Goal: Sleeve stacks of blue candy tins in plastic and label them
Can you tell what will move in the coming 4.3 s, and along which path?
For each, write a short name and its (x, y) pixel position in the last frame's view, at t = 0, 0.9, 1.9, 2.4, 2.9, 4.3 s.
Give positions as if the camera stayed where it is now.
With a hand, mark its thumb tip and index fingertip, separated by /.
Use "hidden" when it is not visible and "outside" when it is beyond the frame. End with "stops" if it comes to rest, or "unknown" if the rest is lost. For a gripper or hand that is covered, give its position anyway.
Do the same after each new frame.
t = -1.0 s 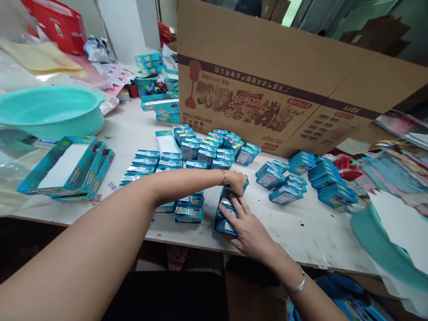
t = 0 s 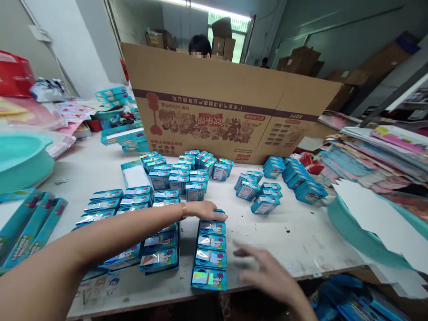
teal cardboard display tray: (210, 255) (214, 241) (211, 249) (193, 236) stops
teal cardboard display tray: (8, 223) (8, 223) (8, 223) (8, 223) outside (233, 241)
stack of three blue candy tins: (211, 261) (211, 261) (215, 265) (193, 249) stops
pair of blue candy tins: (213, 224) (216, 225) (210, 228) (191, 215) stops
single blue candy tin: (246, 191) (214, 202) (208, 207) (190, 200) stops
stack of three blue candy tins: (267, 198) (267, 198) (267, 198) (267, 198) (267, 198) (276, 219)
left hand: (227, 219)/(213, 219) (227, 255)/(218, 215) (222, 245)/(210, 210) (13, 231)/outside outside (245, 185)/(257, 167)

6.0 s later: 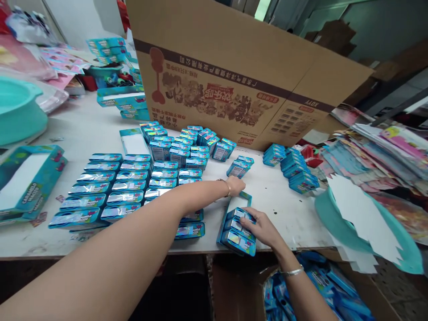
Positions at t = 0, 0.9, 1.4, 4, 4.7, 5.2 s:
teal cardboard display tray: (234, 221) (269, 204) stops
teal cardboard display tray: (23, 181) (23, 181) (23, 181) (45, 179) (238, 208) (230, 215)
stack of three blue candy tins: (240, 232) (278, 215) stops
pair of blue candy tins: (240, 167) (248, 173) (243, 200) hidden (272, 193) (272, 193)
left hand: (238, 197)/(240, 193) (222, 153)/(230, 144) (225, 149)/(227, 149) (29, 181)/outside (257, 245)/(229, 187) (211, 140)/(203, 124)
right hand: (239, 214)/(236, 213) (245, 178)/(248, 162) (241, 205)/(243, 186) unknown

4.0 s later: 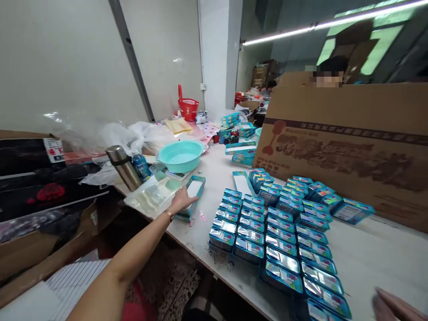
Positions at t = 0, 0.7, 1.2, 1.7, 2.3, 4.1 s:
teal cardboard display tray: (191, 194) outside outside stops
small bunch of blue candy tins: (352, 211) (352, 211) (352, 211) (343, 218) (342, 213) outside
left hand: (197, 197)/(187, 186) outside/(395, 288) (335, 200)/(319, 179) (323, 208)/(329, 183) (351, 206)/(332, 199) outside

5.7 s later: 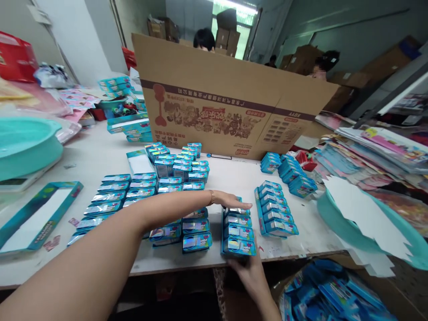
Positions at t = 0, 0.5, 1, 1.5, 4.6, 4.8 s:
teal cardboard display tray: (237, 232) (236, 226) (236, 226) (236, 226) (257, 203) (259, 199)
teal cardboard display tray: (39, 217) (39, 217) (39, 217) (39, 217) (228, 213) (230, 218)
small bunch of blue candy tins: (239, 237) (238, 232) (238, 232) (238, 232) (259, 211) (262, 206)
pair of blue candy tins: (199, 170) (199, 170) (221, 171) (236, 193) (254, 181) (254, 178)
left hand: (250, 205)/(239, 207) (181, 158)/(183, 152) (185, 173)/(190, 163) (223, 196)/(228, 195) (222, 214)/(223, 207) (231, 220)/(229, 200)
right hand: (238, 256)/(255, 233) (219, 181)/(212, 165) (225, 180)/(221, 161) (243, 202)/(231, 181) (248, 216)/(257, 204) (254, 214)/(265, 203)

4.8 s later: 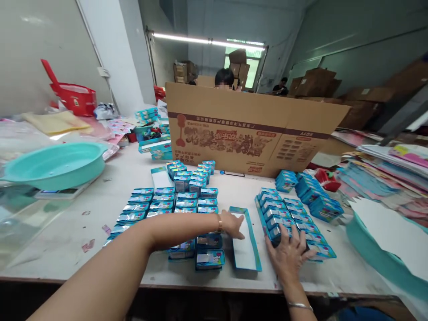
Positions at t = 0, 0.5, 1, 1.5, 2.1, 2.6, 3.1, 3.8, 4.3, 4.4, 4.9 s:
stack of three blue candy tins: (199, 183) (199, 183) (202, 186) (204, 187) (215, 189) (214, 189) (214, 192) (215, 192) (251, 208) (253, 225) (242, 247)
stack of three blue candy tins: (205, 170) (205, 170) (205, 170) (205, 170) (205, 170) (208, 172) (208, 174) (210, 176) (209, 177) (215, 174) (242, 203)
left hand: (245, 239)/(243, 219) (185, 189)/(192, 172) (192, 190)/(195, 176) (195, 184)/(199, 175) (206, 185)/(207, 172) (211, 177)/(209, 170) (211, 176)/(208, 170) (206, 185)/(213, 166) (210, 184)/(213, 168) (216, 183)/(216, 166) (247, 209)/(247, 195)
right hand: (270, 236)/(282, 224) (220, 198)/(216, 179) (205, 198)/(201, 177) (207, 199)/(202, 181) (218, 198)/(219, 176) (217, 200)/(213, 176) (221, 202)/(211, 186) (223, 201)/(205, 187) (258, 225)/(242, 195) (263, 244)/(242, 211) (253, 264)/(225, 238)

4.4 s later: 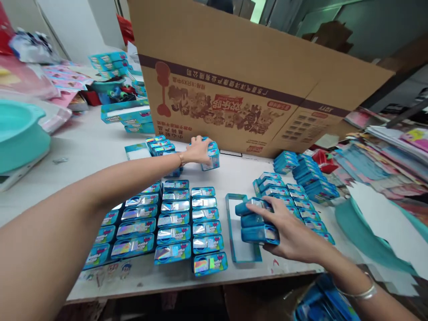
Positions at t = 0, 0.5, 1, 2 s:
stack of three blue candy tins: (258, 221) (243, 244) (245, 246) (247, 243)
stack of three blue candy tins: (210, 155) (245, 193) (244, 201) (244, 203)
left hand: (212, 167)/(212, 145) (252, 202)/(250, 183) (246, 214)/(246, 189) (258, 215)/(231, 178)
right hand: (267, 241)/(246, 205) (255, 261)/(224, 234) (253, 267)/(225, 234) (250, 254)/(264, 227)

